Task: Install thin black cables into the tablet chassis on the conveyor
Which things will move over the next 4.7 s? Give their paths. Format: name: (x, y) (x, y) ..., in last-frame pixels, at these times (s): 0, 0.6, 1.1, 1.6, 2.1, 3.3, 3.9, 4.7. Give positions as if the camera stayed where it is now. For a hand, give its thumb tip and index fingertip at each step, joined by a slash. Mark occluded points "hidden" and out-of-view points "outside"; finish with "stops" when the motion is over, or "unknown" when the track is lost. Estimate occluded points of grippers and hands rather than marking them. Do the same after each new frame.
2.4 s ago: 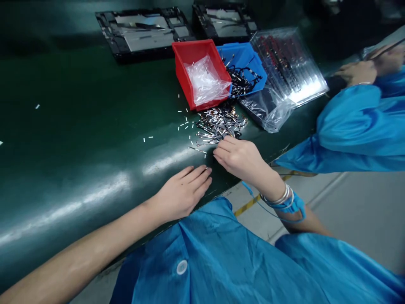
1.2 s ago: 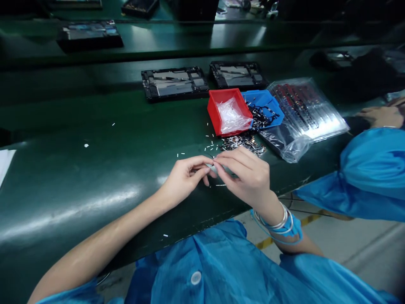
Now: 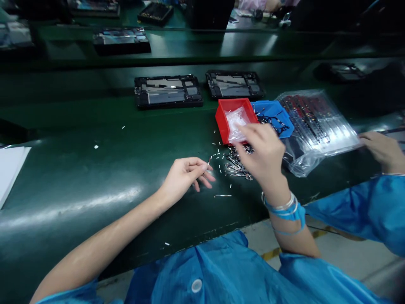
open black tablet chassis: (168, 91) (161, 89) (170, 133) (181, 190) stops
thin black cable: (209, 163) (226, 145) (232, 154) (156, 208) (150, 198) (154, 190) (152, 186) (153, 183)
left hand: (213, 164)/(211, 170) (142, 86)/(132, 93) unknown
right hand: (237, 137)/(230, 125) (227, 152)/(217, 145) (230, 148)/(230, 144) (159, 194)/(168, 187) (153, 189)/(155, 187) (158, 179)/(160, 181) (161, 175)/(157, 171) (160, 173)/(159, 176)

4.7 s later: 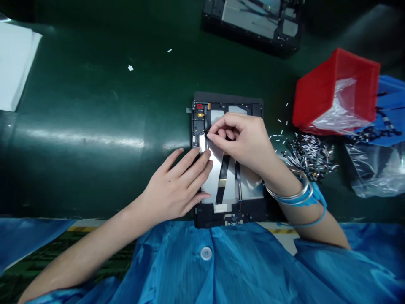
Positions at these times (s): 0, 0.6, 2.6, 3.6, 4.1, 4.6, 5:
open black tablet chassis: (253, 19) (253, 19) outside (240, 161) stops
thin black cable: (207, 145) (210, 155) hidden hidden hidden hidden hidden
thin black cable: hidden hidden hidden (315, 170) (309, 176) (291, 163) (294, 162)
left hand: (212, 193)/(212, 164) (191, 190)/(196, 162) outside (278, 291)/(275, 257) (320, 192)/(291, 192) (282, 169)/(297, 175) (279, 171)/(292, 163)
right hand: (211, 135)/(210, 139) (259, 171)/(263, 154) (292, 188)/(282, 197) (330, 179)/(306, 177) (319, 187)/(310, 173) (306, 166)/(297, 168) (306, 162)/(301, 164)

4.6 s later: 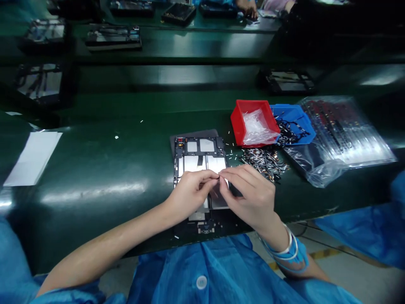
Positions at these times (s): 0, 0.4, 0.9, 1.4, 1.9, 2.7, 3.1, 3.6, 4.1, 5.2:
thin black cable: (219, 176) (221, 174) (217, 166) (212, 176) (182, 184) (182, 174) (184, 172) stops
left hand: (218, 181)/(228, 183) (215, 182)/(227, 175) (216, 176)/(221, 165) (218, 184)/(223, 173) (153, 204)/(159, 188) (178, 204)/(177, 182) (181, 200)/(178, 182) (181, 200)/(182, 180) (180, 200)/(184, 179) (173, 211)/(170, 185)
right hand: (225, 175)/(219, 178) (225, 172)/(220, 175) (275, 128)/(265, 125) (223, 174)/(214, 175) (183, 178)/(187, 178) (179, 170)/(186, 169) (182, 167)/(188, 168) (185, 165)/(189, 168) (186, 165)/(189, 168) (224, 180)/(224, 160)

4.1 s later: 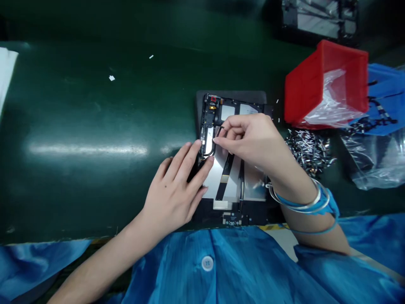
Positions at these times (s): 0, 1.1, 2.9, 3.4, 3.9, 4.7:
open black tablet chassis: (320, 17) (320, 17) outside outside (229, 157) (227, 183)
left hand: (204, 185)/(211, 158) (194, 198)/(195, 166) outside outside (250, 240)/(251, 219) (210, 203)/(199, 166)
right hand: (216, 139)/(221, 145) (274, 169)/(285, 141) (309, 173)/(315, 163) unknown

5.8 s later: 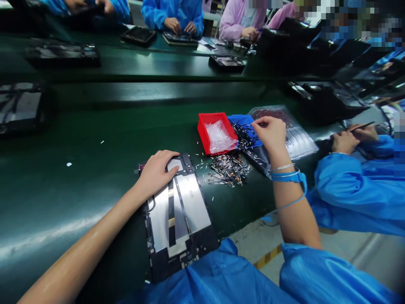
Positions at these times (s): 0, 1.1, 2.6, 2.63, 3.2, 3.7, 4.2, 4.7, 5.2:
thin black cable: (249, 128) (193, 158) (191, 166) (191, 166) (184, 156) (170, 216) (149, 209) (153, 204) (151, 201)
left hand: (177, 166)/(180, 157) (184, 162)/(190, 158) (186, 174)/(198, 164) (186, 174)/(198, 164) (184, 162)/(192, 149) (170, 220)/(183, 173) (124, 246)/(132, 226) (132, 244)/(145, 219) (129, 244)/(145, 220)
right hand: (255, 123)/(252, 124) (196, 156)/(199, 159) (195, 161)/(190, 164) (195, 162)/(190, 165) (222, 137)/(217, 133) (166, 224)/(172, 221) (144, 216)/(155, 213) (153, 209)/(157, 209) (155, 188)/(157, 188)

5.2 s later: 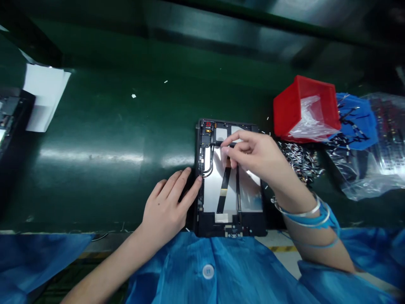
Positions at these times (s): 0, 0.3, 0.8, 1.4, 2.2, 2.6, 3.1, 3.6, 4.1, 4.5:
open black tablet chassis: (230, 178) (230, 178) (230, 178) (230, 178) (220, 77) (189, 28) stops
thin black cable: hidden hidden hidden hidden hidden (316, 179) (303, 176) (316, 186) (351, 204) (288, 195)
left hand: (183, 194)/(200, 178) (208, 204)/(211, 176) (210, 203)/(209, 179) (216, 180)/(219, 157) (186, 97)/(185, 85) unknown
right hand: (220, 151)/(220, 152) (211, 145)/(215, 147) (211, 144)/(216, 148) (248, 150)/(246, 142) (296, 189)/(281, 178) (320, 181)/(314, 178) (309, 176)/(304, 176) (320, 188)/(317, 190) (353, 217)/(339, 215) (332, 208)/(314, 204)

